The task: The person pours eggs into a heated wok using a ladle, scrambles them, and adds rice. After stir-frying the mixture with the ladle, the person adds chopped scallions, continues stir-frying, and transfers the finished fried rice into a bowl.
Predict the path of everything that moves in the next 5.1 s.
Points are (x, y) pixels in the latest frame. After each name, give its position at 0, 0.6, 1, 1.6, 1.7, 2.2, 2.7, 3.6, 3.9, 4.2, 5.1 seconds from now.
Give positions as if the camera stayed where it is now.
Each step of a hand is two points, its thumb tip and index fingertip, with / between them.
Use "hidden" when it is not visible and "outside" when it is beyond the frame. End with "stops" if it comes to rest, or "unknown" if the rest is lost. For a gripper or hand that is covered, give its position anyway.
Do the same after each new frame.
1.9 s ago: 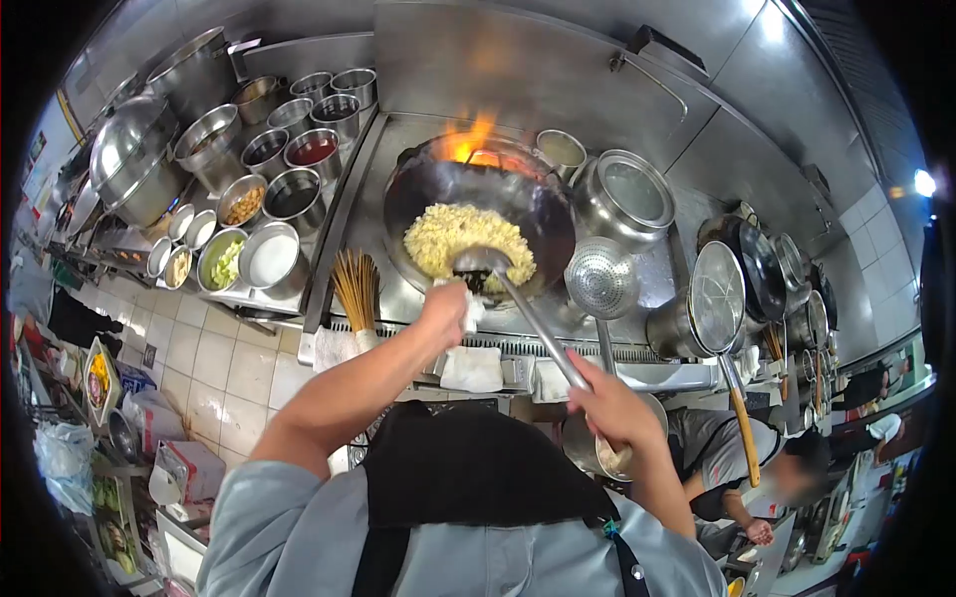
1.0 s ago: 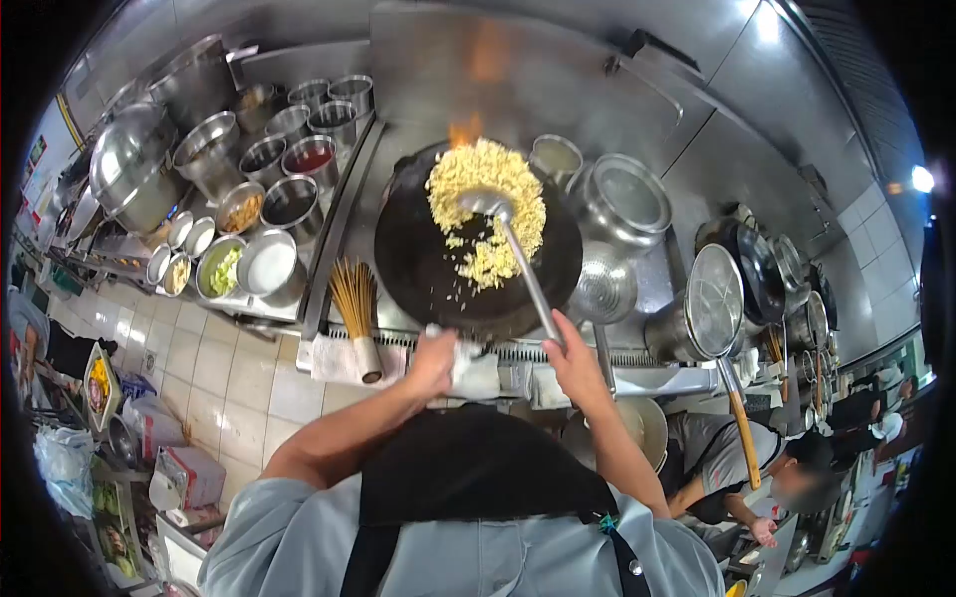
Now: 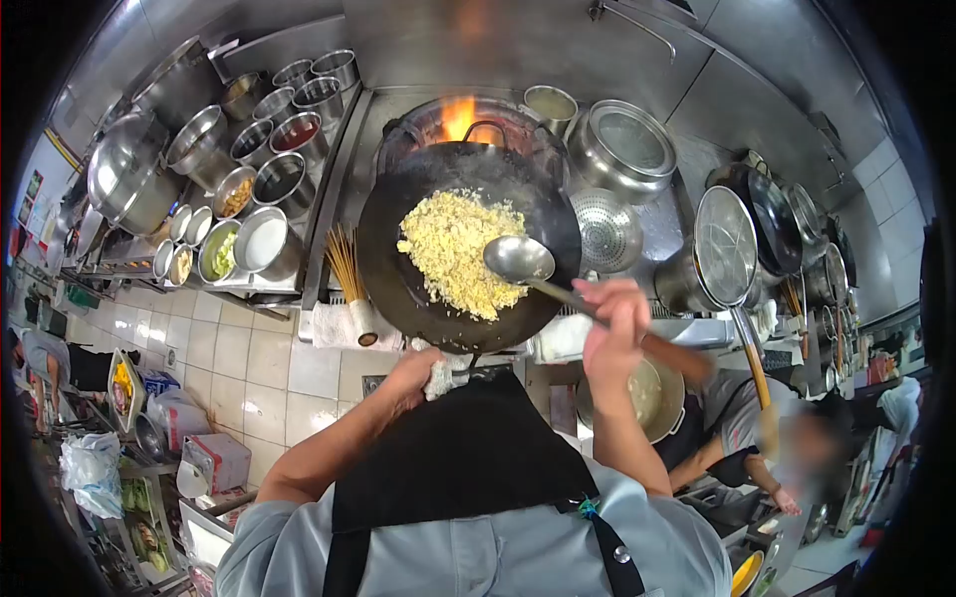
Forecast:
steel ladle with wooden handle: (580, 303) (508, 263) (480, 233) (472, 220) (465, 232) (468, 264) (480, 323) (505, 317) (523, 329) (563, 326) (549, 233)
egg fried rice: (462, 252) (448, 274) (441, 270) (445, 267) (444, 266) (448, 264) (446, 257) (451, 257) (452, 262) (459, 265) (462, 260)
right hand: (614, 295)/(609, 304) (534, 217)/(543, 242) (500, 172)/(512, 198) (485, 156)/(496, 182) (483, 174)/(496, 200) (488, 219)/(496, 245) (492, 269)/(502, 295) (515, 262)/(523, 288) (539, 275)/(547, 303) (589, 272)/(593, 304) (590, 160)/(591, 191)

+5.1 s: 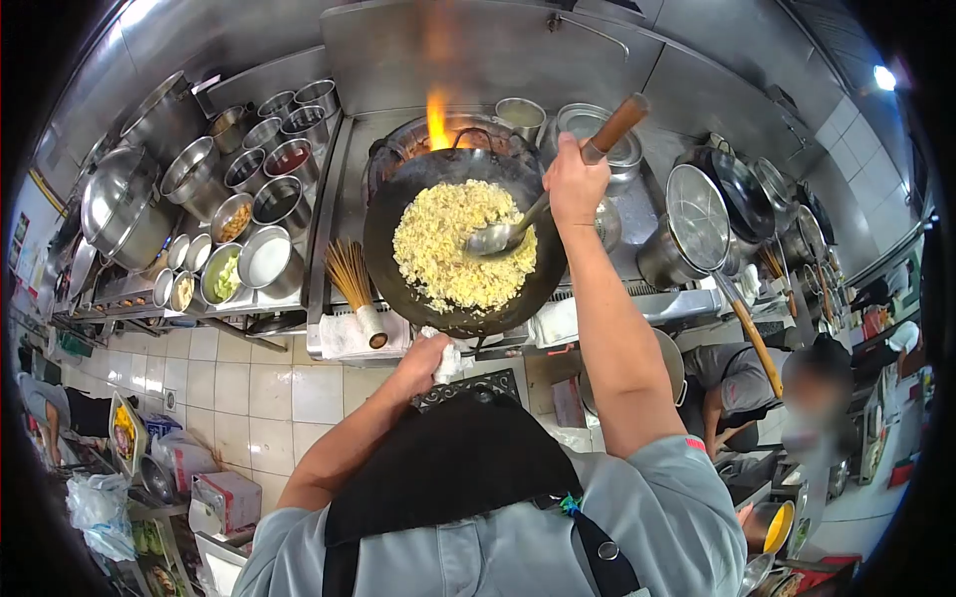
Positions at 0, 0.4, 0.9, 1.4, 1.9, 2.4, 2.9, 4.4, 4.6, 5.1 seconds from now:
black wok: (465, 242) (459, 243) (465, 242) (463, 242) (461, 242) (461, 241) (462, 240) (462, 179) stops
steel ladle with wooden handle: (539, 206) (541, 168) (488, 183) (469, 218) (511, 230) (514, 255) (563, 231) (492, 209) stops
white cloth: (448, 360) (448, 361) (451, 359) (453, 356) (455, 357) (455, 357) (456, 359) (481, 431) (472, 410) (409, 398)
small steel scallion bowl: hidden hidden hidden hidden hidden hidden hidden outside outside (594, 455)
egg fried rice: (465, 245) (462, 246) (458, 251) (454, 256) (464, 250) (461, 250) (461, 249) (457, 183) stops
left hand: (450, 338)/(458, 341) (451, 338)/(459, 342) (449, 339)/(454, 335) (447, 333)/(452, 333) (451, 335)/(458, 336) (452, 337)/(460, 338) (456, 336)/(464, 332) (513, 420)/(503, 437) (501, 396)/(492, 414) (419, 378)/(423, 385)
right hand: (566, 141)/(570, 166) (541, 129)/(542, 151) (482, 125)/(492, 142) (460, 182)/(472, 203) (499, 187)/(512, 211) (519, 228)/(526, 249) (591, 184)/(595, 208) outside outside (576, 475)/(584, 462)

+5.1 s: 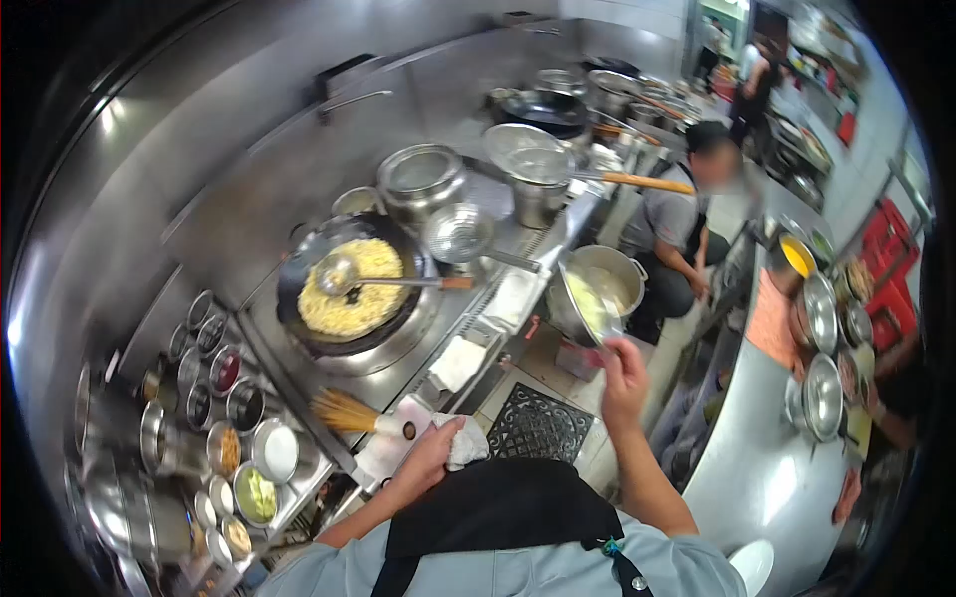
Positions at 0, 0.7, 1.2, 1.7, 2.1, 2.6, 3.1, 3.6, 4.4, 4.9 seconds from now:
steel ladle with wooden handle: (388, 281) (388, 281) (388, 281) (388, 281) (388, 281) (382, 273) (451, 271) (404, 301) (434, 288) (428, 241)
white cloth: (466, 440) (428, 440) (530, 433) (458, 423) (431, 418) (440, 399) (399, 332) (397, 327) (406, 328) (397, 322)
small steel scallion bowl: (587, 304) (534, 317) (814, 468) (814, 468) hidden hidden hidden hidden hidden hidden
egg fried rice: (351, 290) (351, 290) (351, 290) (351, 290) (351, 290) (351, 290) (351, 290) (348, 280) (375, 293) (358, 286)
left hand: (458, 420)/(467, 423) (419, 434)/(434, 434) (529, 407)/(542, 417) (445, 401)/(470, 405) (401, 400)/(432, 396) (408, 392)/(430, 377) (377, 327)/(392, 320) (379, 319)/(385, 314) (394, 324)/(399, 318) (381, 315)/(385, 312)
right hand: (611, 355)/(607, 343) (560, 341)/(558, 341) (752, 485)/(765, 479) (570, 369)/(566, 363) (496, 269)/(488, 284) (437, 282)/(434, 278) (505, 264)/(487, 246) (460, 301)/(442, 284) (504, 274)/(483, 259) (489, 247)/(479, 236)

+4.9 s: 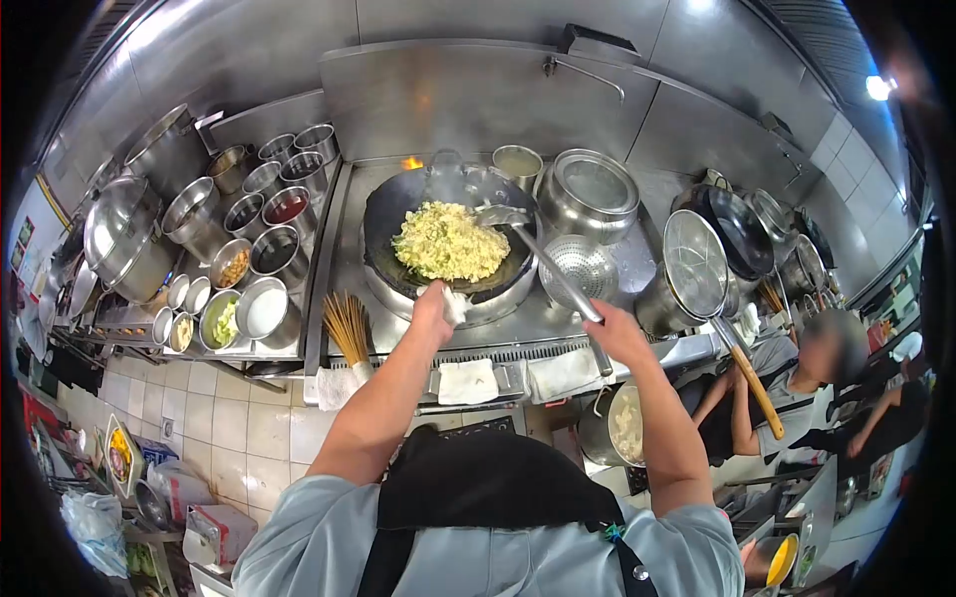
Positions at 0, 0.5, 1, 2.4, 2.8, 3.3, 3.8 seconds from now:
black wok: (450, 231) (451, 238) (451, 252) (437, 272) (436, 285) (442, 252) (439, 268)
steel ladle with wooden handle: (544, 261) (509, 294) (508, 276) (509, 250) (515, 254) (488, 232) (513, 214)
white cloth: (453, 304) (449, 319) (451, 352) (438, 397) (439, 405) (443, 336) (429, 390)
egg fried rice: (451, 242) (451, 252) (452, 236) (435, 258) (435, 281) (451, 266) (450, 244)
left hand: (444, 286)/(451, 286) (441, 309)/(450, 306) (434, 326)/(446, 320) (428, 349)/(440, 340) (429, 359)/(441, 353) (435, 327)/(446, 325) (427, 346)/(438, 336)
right hand: (585, 326)/(587, 305) (572, 348)/(569, 319) (563, 336)/(563, 315) (557, 176)/(553, 196) (555, 169)/(549, 186) (534, 173)/(528, 191) (537, 132)/(537, 158)

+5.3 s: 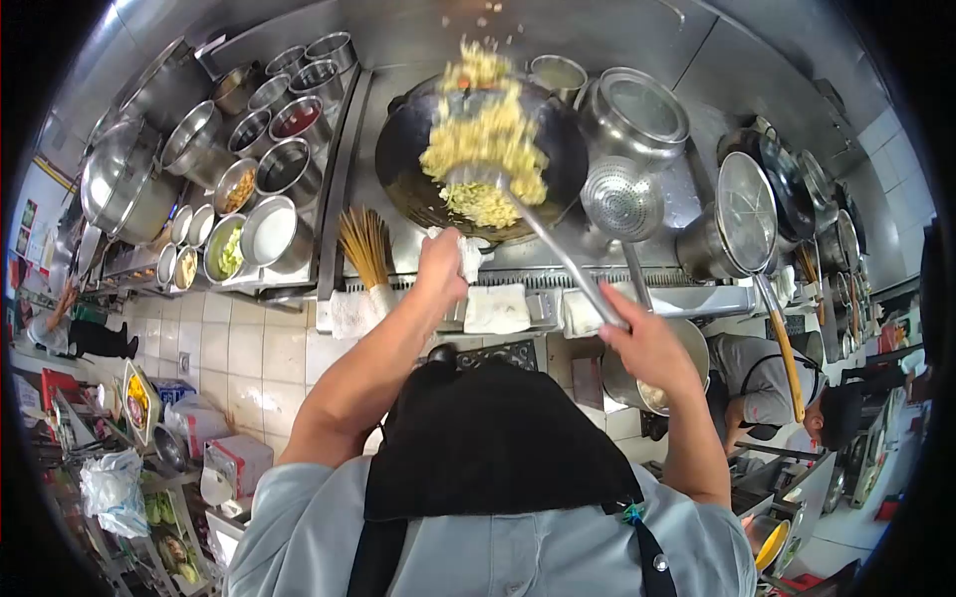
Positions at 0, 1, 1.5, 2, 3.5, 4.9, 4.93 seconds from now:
black wok: (481, 158) (522, 148) (522, 145) (522, 145) (486, 133) (491, 159) (492, 157)
steel ladle with wooden handle: (541, 231) (604, 260) (573, 204) (508, 190) (520, 217) (617, 255) (617, 259)
white cloth: (468, 257) (458, 226) (446, 295) (416, 321) (479, 225) (461, 279) (459, 281)
egg fried rice: (482, 145) (533, 162) (531, 151) (518, 160) (491, 137) (482, 162) (483, 158)
left hand: (458, 251)/(470, 244) (460, 200)/(463, 205) (448, 252)/(465, 277) (411, 294)/(413, 291) (471, 202)/(480, 203) (455, 254)/(450, 242) (451, 260)/(440, 242)
right hand: (609, 335)/(610, 287) (630, 338)/(628, 298) (560, 225)/(564, 222) (506, 222)/(505, 230) (561, 275)/(563, 242) (613, 285)/(615, 294) (612, 291)/(616, 303)

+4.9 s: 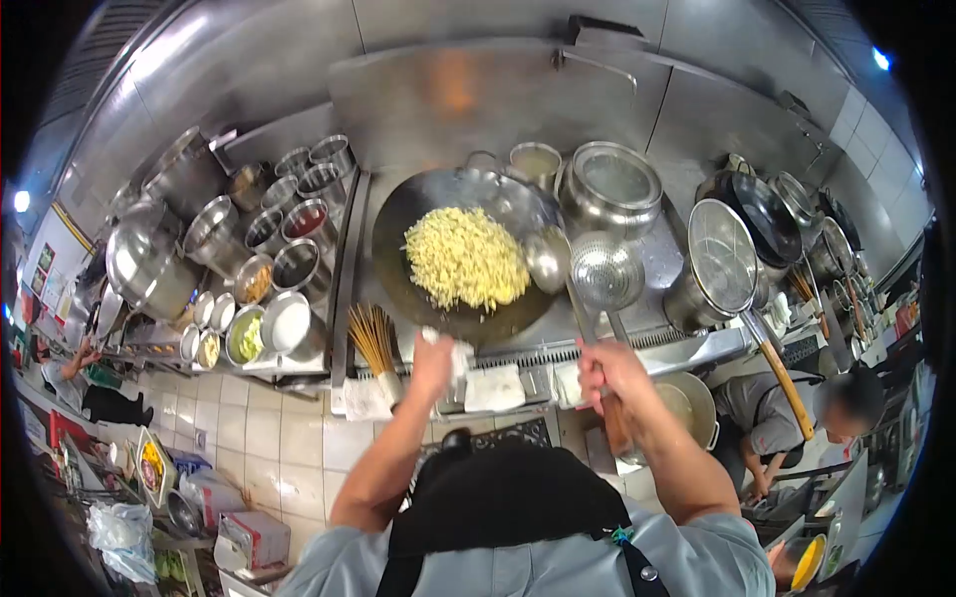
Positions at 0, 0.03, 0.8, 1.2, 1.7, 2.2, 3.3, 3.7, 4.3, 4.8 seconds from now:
black wok: (468, 257) (469, 254) (468, 297) (506, 356) (495, 409) (391, 478) outside outside outside hidden
steel ladle with wooden handle: (581, 325) (582, 328) (505, 389) (479, 470) (311, 407) (182, 492) outside outside (229, 564) (246, 550)
white cloth: (456, 363) (454, 364) (407, 403) (378, 388) (428, 296) (390, 308) (395, 584) (388, 455) (422, 572) outside
egg fried rice: (465, 258) (466, 255) (471, 315) (492, 375) (444, 400) (324, 451) outside outside outside outside
left hand: (448, 341)/(444, 331) (446, 347)/(435, 332) (413, 379)/(417, 379) (393, 372)/(413, 362) (444, 303)/(436, 300) (405, 321)/(403, 324) outside/(403, 596) (388, 481)/(406, 530) outside outside
right hand: (581, 351)/(584, 359) (580, 357)/(585, 367) (519, 411)/(502, 408) (461, 490)/(454, 476) (269, 392)/(292, 388) (174, 430)/(196, 458) (172, 560)/(188, 548) (207, 575)/outside (207, 504)/(203, 533) (225, 488)/(222, 515)

